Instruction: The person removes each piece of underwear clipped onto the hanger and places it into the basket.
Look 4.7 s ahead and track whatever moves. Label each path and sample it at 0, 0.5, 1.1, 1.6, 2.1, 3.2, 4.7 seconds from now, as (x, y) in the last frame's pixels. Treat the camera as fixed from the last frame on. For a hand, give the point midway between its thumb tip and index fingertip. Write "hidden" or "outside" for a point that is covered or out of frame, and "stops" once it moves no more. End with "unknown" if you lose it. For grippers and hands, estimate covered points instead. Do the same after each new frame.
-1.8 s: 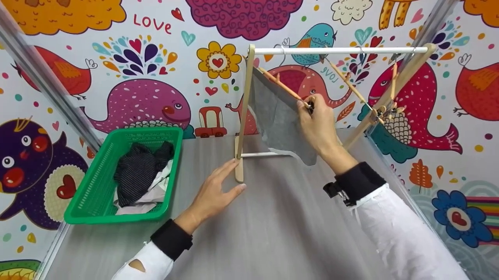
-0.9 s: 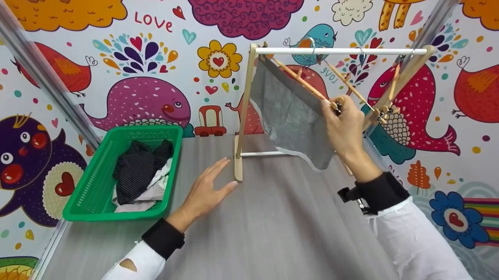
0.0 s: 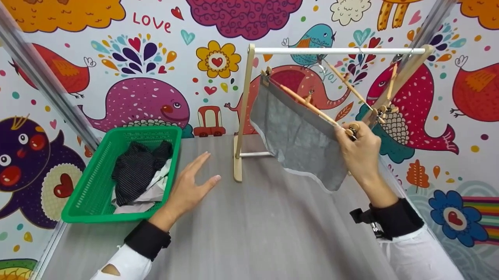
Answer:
wooden clip hanger: (307, 104) (307, 128) (303, 147) (295, 159) (286, 171) (282, 178) (281, 174)
gray underwear: (300, 140) (303, 160) (300, 176) (291, 184) (284, 195) (280, 205) (270, 202)
left hand: (214, 168) (214, 167) (218, 161) (223, 159) (234, 161) (242, 183) (244, 187)
right hand: (340, 131) (347, 152) (346, 167) (339, 176) (330, 185) (326, 185) (323, 174)

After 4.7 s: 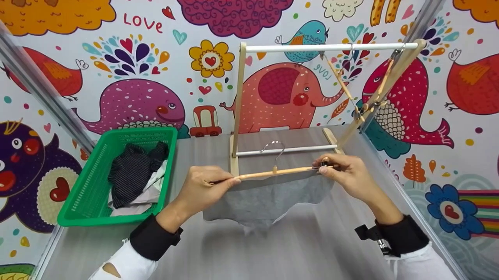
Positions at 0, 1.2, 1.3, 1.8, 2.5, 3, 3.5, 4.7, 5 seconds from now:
wooden clip hanger: (275, 173) (277, 173) (277, 173) (277, 174) (278, 176) (281, 177) (284, 178) (290, 175) (290, 175)
gray underwear: (265, 201) (265, 203) (265, 203) (232, 228) (231, 228) (231, 229) (231, 228) (238, 221) (238, 220)
left hand: (238, 186) (240, 187) (240, 186) (241, 188) (242, 190) (245, 191) (248, 191) (238, 176) (237, 180)
right hand: (317, 171) (319, 171) (319, 171) (320, 171) (314, 172) (306, 181) (308, 185) (316, 184) (316, 184)

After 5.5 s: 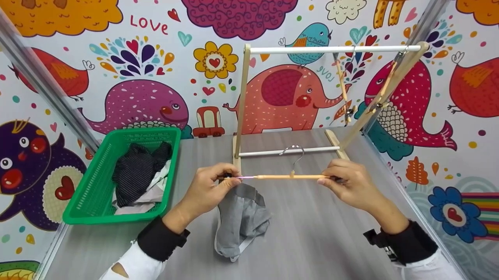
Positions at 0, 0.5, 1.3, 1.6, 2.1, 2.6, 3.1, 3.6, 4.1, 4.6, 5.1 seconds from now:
wooden clip hanger: (292, 177) (292, 177) (290, 177) (289, 177) (291, 173) (291, 169) (295, 151) (300, 141) (302, 136) (302, 132) (300, 125)
left hand: (240, 183) (240, 183) (239, 183) (238, 181) (234, 178) (232, 181) (242, 196) (244, 204) (244, 212) (243, 216) (240, 218)
right hand: (319, 185) (318, 186) (318, 185) (317, 186) (318, 183) (320, 181) (322, 170) (326, 163) (327, 159) (328, 155) (325, 146)

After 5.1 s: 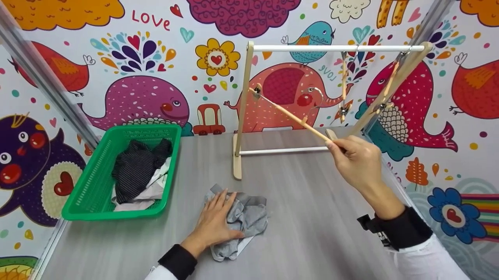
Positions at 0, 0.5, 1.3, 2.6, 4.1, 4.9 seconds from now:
wooden clip hanger: (302, 124) (299, 114) (296, 98) (295, 78) (296, 83) (297, 82)
gray underwear: (241, 222) (240, 221) (239, 223) (211, 209) (178, 178) (148, 163)
left hand: (239, 216) (237, 220) (236, 225) (203, 200) (172, 173) (141, 160)
right hand: (327, 146) (322, 136) (317, 119) (312, 97) (312, 111) (312, 116)

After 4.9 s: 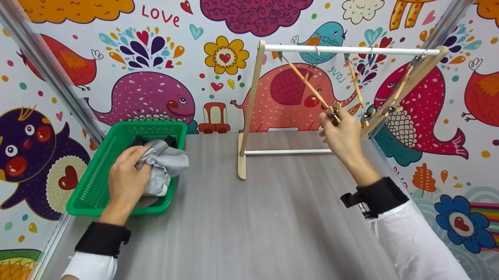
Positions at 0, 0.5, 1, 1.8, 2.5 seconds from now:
gray underwear: (162, 166) (151, 164) (140, 188) stops
left hand: (147, 157) (131, 157) (120, 167) (139, 161) (168, 161)
right hand: (321, 118) (322, 123) (322, 123) (324, 132) (329, 141)

